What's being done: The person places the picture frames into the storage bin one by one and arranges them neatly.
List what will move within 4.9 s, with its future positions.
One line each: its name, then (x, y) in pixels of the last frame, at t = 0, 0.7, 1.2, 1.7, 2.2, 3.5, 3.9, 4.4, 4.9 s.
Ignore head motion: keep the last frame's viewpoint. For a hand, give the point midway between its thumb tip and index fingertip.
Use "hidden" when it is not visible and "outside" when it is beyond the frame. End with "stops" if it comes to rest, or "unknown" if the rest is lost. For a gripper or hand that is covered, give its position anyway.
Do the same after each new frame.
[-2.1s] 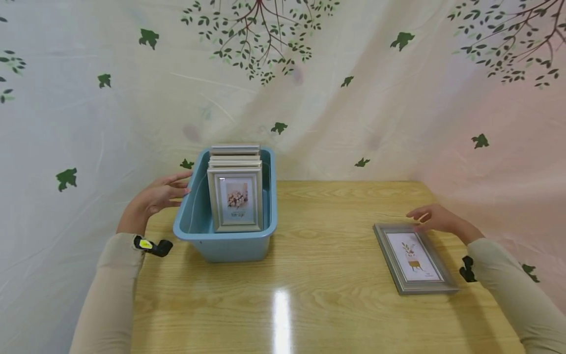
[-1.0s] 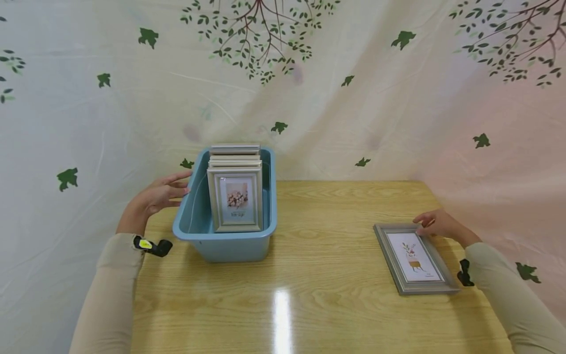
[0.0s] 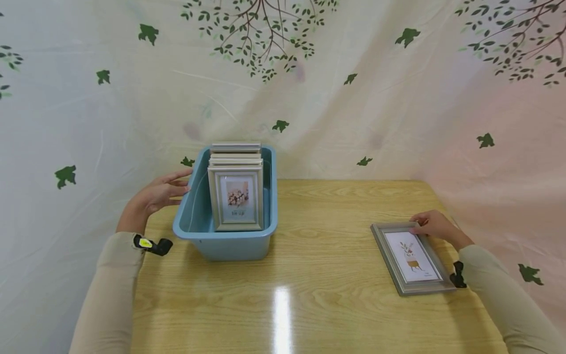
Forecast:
silver picture frame with potted plant print: (412, 258) (409, 253) (406, 251) (407, 251) (406, 247) (377, 220) (365, 212) (352, 201) (332, 190)
right hand: (411, 228) (408, 219) (404, 213) (405, 212) (407, 208) (393, 186) (386, 180) (373, 169) (356, 156)

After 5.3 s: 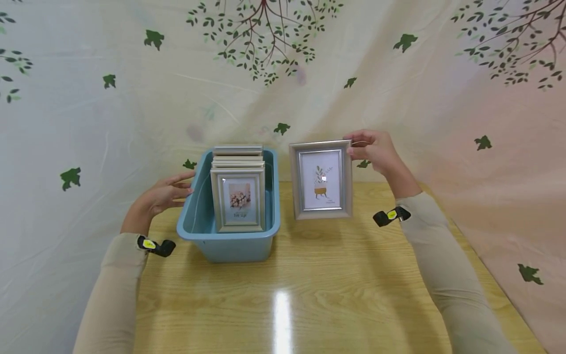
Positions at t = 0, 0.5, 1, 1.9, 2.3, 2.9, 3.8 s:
silver picture frame with potted plant print: (321, 180) (307, 164) (299, 154) (255, 154) (239, 162) (239, 175) (243, 192)
right hand: (346, 145) (333, 126) (320, 111) (284, 111) (269, 124) (268, 141) (269, 164)

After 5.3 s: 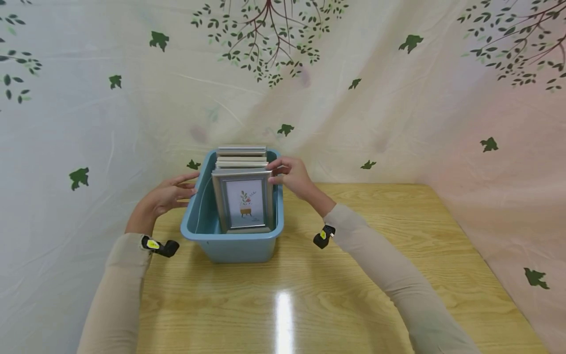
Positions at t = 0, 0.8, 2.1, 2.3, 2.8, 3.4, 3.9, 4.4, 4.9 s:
right hand: (268, 174) (270, 179) (270, 183) (269, 183) (265, 182) stops

